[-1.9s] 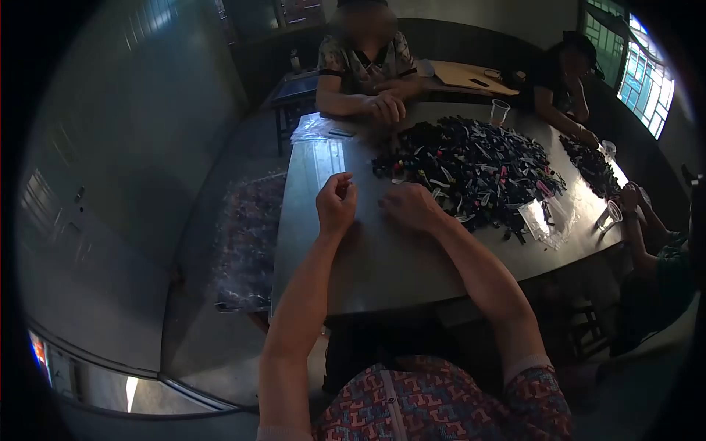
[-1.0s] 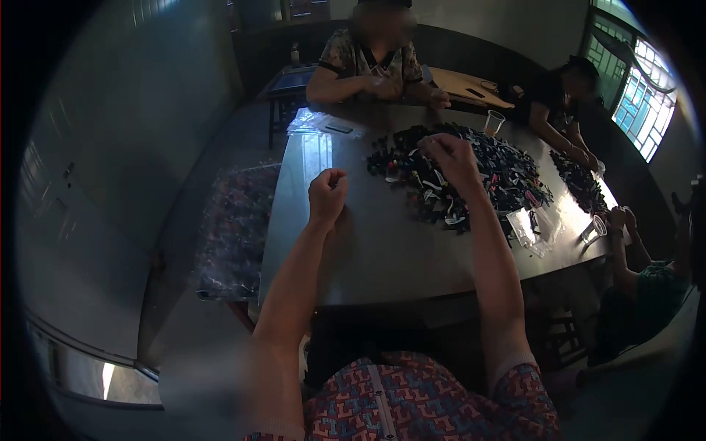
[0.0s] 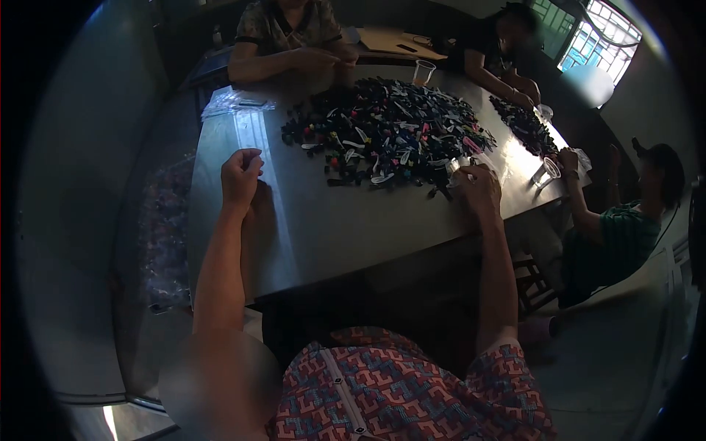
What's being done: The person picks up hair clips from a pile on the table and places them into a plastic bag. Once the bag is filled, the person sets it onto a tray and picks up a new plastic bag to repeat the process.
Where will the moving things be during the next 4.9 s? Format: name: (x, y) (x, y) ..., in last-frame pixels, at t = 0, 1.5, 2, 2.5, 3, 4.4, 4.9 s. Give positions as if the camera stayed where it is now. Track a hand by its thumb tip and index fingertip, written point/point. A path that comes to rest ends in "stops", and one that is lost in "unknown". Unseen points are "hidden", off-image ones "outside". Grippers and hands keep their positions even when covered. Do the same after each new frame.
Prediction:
small clear plastic bag: (463, 171) (266, 170) (255, 166) (248, 163) (249, 164) (274, 170) (282, 163)
right hand: (459, 174)/(464, 167) (303, 166)/(292, 156) (302, 149)/(293, 134) (297, 149)/(293, 140) (297, 146)/(293, 133) (286, 166)/(281, 159) (289, 177)/(282, 168)

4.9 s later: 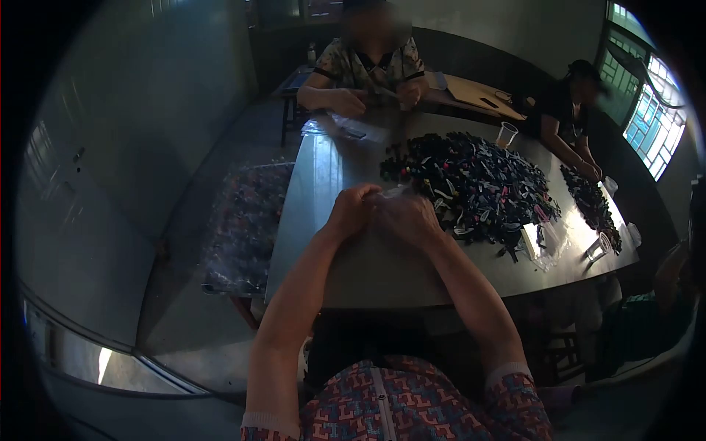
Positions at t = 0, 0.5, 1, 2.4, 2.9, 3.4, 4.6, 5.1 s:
small clear plastic bag: (388, 198) (387, 203) (385, 197) (373, 189) stops
left hand: (377, 202)/(380, 189) (383, 221)/(389, 188) (381, 213)/(387, 192) (372, 206)/(377, 184) (374, 205)/(376, 188) stops
right hand: (388, 211)/(383, 202) (388, 214)/(379, 207) (386, 214)/(379, 206) (435, 166)/(436, 163) (439, 164)/(439, 160) (434, 154)/(432, 148) (419, 190)/(418, 186) (418, 191)/(421, 187)

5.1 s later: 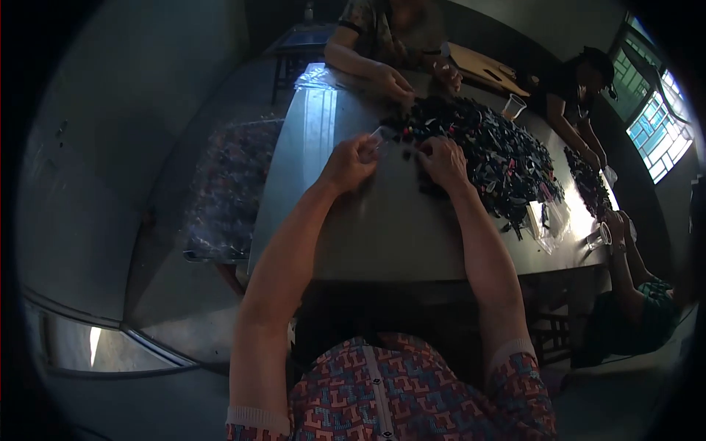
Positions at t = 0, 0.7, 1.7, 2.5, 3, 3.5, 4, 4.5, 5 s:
right hand: (422, 154)/(425, 150) (453, 153)/(456, 150) (445, 148)/(451, 142) (456, 126)/(463, 128) (459, 125)/(467, 126) (459, 125)/(468, 125) (460, 125)/(467, 126) (458, 125)/(465, 126) (459, 131)/(463, 133)

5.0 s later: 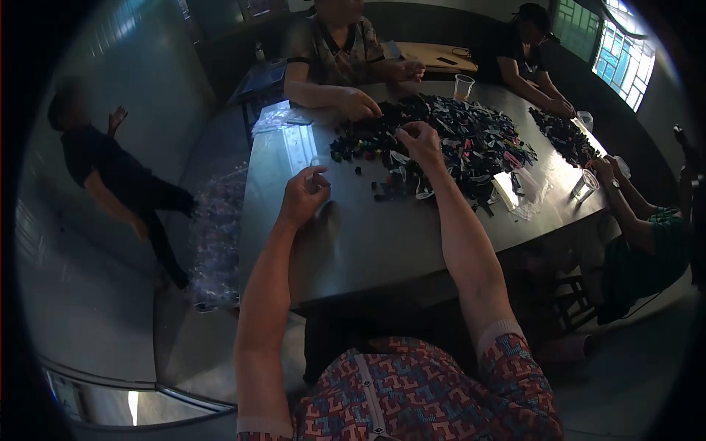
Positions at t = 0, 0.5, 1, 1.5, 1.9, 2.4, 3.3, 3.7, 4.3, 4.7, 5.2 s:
small clear plastic bag: (314, 176) (317, 172) (318, 172) (316, 172) (318, 171) (322, 173) (330, 181) (319, 172) stops
white hair clip: hidden hidden hidden (385, 154) (386, 149) (340, 157) (327, 178) (324, 179) hidden hidden hidden
left hand: (327, 189)/(326, 170) (327, 186)/(326, 170) (327, 186)/(325, 169) (327, 187)/(325, 170) (327, 186)/(325, 170) (329, 188)/(326, 174) (336, 195)/(335, 182) (331, 186)/(327, 168) stops
right hand: (398, 132)/(405, 131) (397, 160)/(401, 155) (389, 153)/(393, 149) (385, 158)/(391, 155) (390, 152)/(394, 146) (350, 160)/(345, 153) (332, 181)/(336, 178) (357, 156)/(362, 146) (407, 155)/(407, 135) (383, 166)/(380, 157) (383, 166)/(383, 158)

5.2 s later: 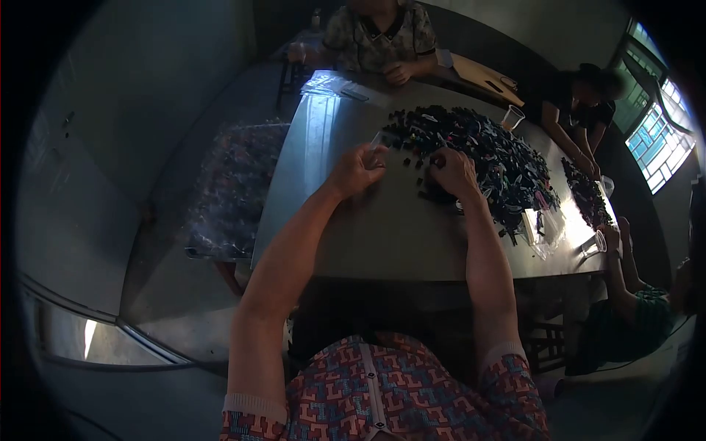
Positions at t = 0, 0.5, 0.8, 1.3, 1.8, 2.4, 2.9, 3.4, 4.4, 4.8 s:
small clear plastic bag: (375, 150) (373, 153) (373, 153) (375, 151) (378, 150) (379, 154) (360, 142) (360, 141) (370, 150) (371, 153)
black hair clip: hidden hidden (433, 163) (436, 162) (403, 144) (388, 153) hidden hidden hidden hidden
left hand: (383, 170)/(386, 152) (384, 170)/(387, 155) (383, 170)/(386, 153) (383, 171)/(386, 155) (384, 174)/(385, 157) (386, 173)/(385, 159) (375, 145)/(383, 141) (369, 134)/(381, 139) (383, 154)/(383, 143) (382, 155)/(384, 146)
right hand: (433, 167)/(435, 159) (441, 162)/(439, 156) (434, 167)/(436, 161) (436, 165)/(437, 159) (410, 153)/(407, 142) (386, 154)/(385, 149) (424, 146)/(425, 141) (426, 153)/(428, 149) (485, 159)/(489, 159) (481, 164)/(483, 160)

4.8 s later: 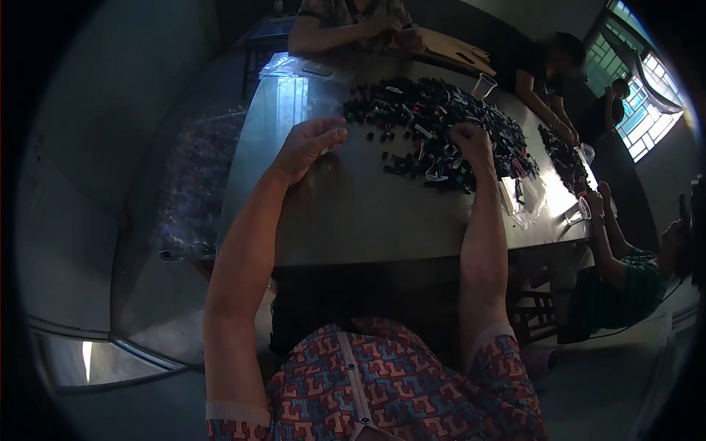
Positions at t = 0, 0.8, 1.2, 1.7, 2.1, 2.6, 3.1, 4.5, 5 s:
small clear plastic bag: (329, 130) (329, 142) (334, 141) (334, 139) (330, 130) (335, 141) (335, 141) (178, 159) (221, 236)
black hair clip: (451, 129) (407, 107) (338, 120) (339, 120) (336, 116) (333, 153) (334, 144) (177, 166) hidden
left hand: (340, 131)/(343, 121) (347, 143)/(348, 124) (351, 150)/(353, 135) (350, 150)/(354, 131) (349, 148)/(354, 130) (343, 134)/(350, 125) (330, 120)/(331, 116) (154, 152)/(156, 150) (210, 235)/(209, 231)
right hand: (451, 133)/(453, 129) (414, 111)/(414, 100) (353, 116)/(346, 109) (355, 115)/(349, 108) (349, 113)/(343, 102) (355, 129)/(353, 124) (348, 125)/(349, 122) (354, 129)/(351, 134) (350, 135)/(350, 139)

